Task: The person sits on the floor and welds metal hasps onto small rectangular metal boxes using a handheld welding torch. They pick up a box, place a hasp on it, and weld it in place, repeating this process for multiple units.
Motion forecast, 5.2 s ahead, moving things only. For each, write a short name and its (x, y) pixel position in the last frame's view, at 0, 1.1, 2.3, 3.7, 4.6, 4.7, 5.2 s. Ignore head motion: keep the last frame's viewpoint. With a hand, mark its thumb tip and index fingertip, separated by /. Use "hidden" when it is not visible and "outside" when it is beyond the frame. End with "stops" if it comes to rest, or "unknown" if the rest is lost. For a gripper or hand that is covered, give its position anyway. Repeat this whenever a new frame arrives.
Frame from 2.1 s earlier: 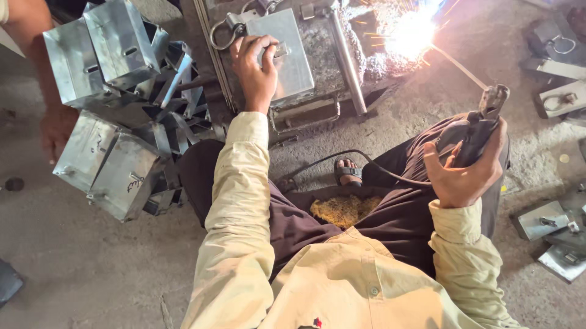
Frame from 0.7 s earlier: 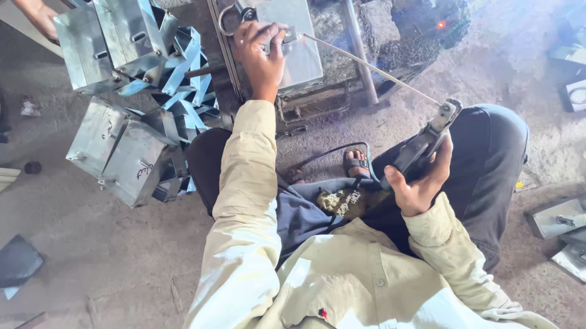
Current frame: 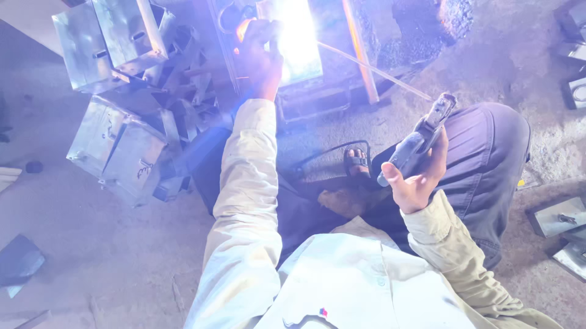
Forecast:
welding electrode holder: (418, 143) (416, 141) (534, 146) (513, 163) (516, 158) stops
metal box with ring hasp: (293, 41) (294, 43) (289, 45) (281, 43) (329, 64) (328, 64) (308, 87)
left hand: (283, 30)/(284, 28) (279, 31)/(283, 26) (276, 30)/(277, 28) (263, 80)/(257, 72) (288, 112)/(323, 86) (283, 115)/(320, 89) (290, 127)/(326, 106)
right hand: (384, 166)/(432, 122) (381, 162)/(433, 121) (568, 155)/(521, 130) (525, 156)/(536, 137) (328, 146)/(329, 126) (325, 147)/(325, 121) (318, 138)/(315, 126)

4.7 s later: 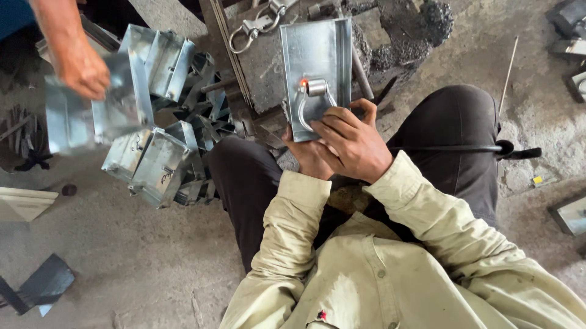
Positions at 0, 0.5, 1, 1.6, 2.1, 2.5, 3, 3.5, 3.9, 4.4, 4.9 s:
welding electrode holder: (511, 152) (511, 152) (511, 152) (511, 152) (511, 152) (517, 151) (456, 103) (408, 117) (404, 115) (416, 102) (429, 75)
metal box with ring hasp: (317, 78) (299, 103) (296, 104) (286, 104) (274, 66) (280, 57) stops
metal hammer: (361, 71) (361, 71) (341, 73) (331, 60) (351, 53) stops
left hand: (281, 126)/(312, 100) (290, 138)/(321, 117) (288, 138)/(332, 117) (285, 136)/(330, 119) (282, 109)/(241, 64) (271, 105)/(240, 58) (266, 96)/(250, 89) (259, 93)/(247, 87) (241, 93)/(236, 89) (225, 94)/(227, 92) (221, 96)/(226, 94)
right hand: (317, 146)/(315, 123) (314, 144)/(311, 133) (359, 96)/(359, 91) (342, 76)/(347, 68) (524, 112)/(518, 124) (520, 140)/(486, 145) (456, 96)/(465, 72) (380, 130)/(407, 107) (380, 128)/(404, 108) (390, 118)/(410, 95) (406, 95)/(420, 76)

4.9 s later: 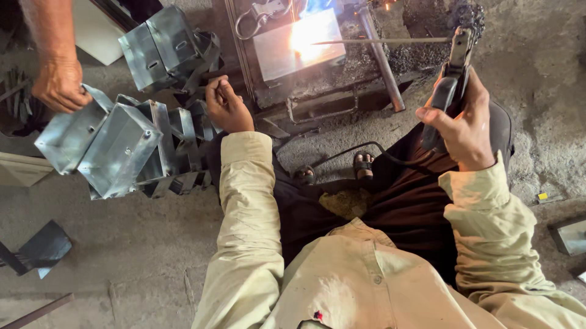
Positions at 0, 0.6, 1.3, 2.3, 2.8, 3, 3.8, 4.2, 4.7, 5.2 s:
welding electrode holder: (449, 90) (454, 80) (337, 131) (292, 152) (279, 141) (265, 138) (264, 136) (274, 145) outside (520, 177)
metal box with ring hasp: (299, 48) (299, 48) (299, 48) (299, 48) (299, 48) (299, 48) (299, 48) (299, 48) (299, 48) (354, 53)
left hand: (223, 81)/(228, 79) (226, 79)/(231, 78) (220, 80)/(226, 77) (219, 85)/(228, 80) (219, 83)/(229, 79) (219, 83)/(227, 78) (219, 83)/(227, 78) (219, 85)/(225, 80) (302, 91)/(267, 53) (301, 97)/(281, 50)
right hand: (421, 109)/(439, 89) (425, 103)/(441, 82) (312, 168)/(350, 104) (291, 175)/(275, 142) (292, 173)/(268, 137) (283, 167)/(254, 135) (278, 159)/(250, 128) (277, 167)/(242, 147) outside (547, 180)/(531, 184)

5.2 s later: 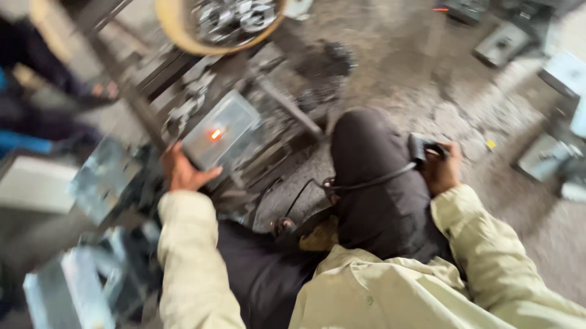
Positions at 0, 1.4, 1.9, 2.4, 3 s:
welding electrode holder: (425, 150) (433, 179) stops
metal box with ring hasp: (220, 131) (503, 181) hidden hidden hidden
slotted metal box: (69, 292) (69, 292) (69, 292) (46, 308) (173, 195)
left hand: (218, 169)/(181, 141) (491, 224)/(484, 194) (143, 264)/(120, 262) (76, 317)/outside (136, 237)/(142, 227)
right hand: (444, 144)/(435, 152) (492, 191)/(496, 195) (440, 127)/(437, 128) (329, 130)/(325, 126) (296, 152)/(290, 147)

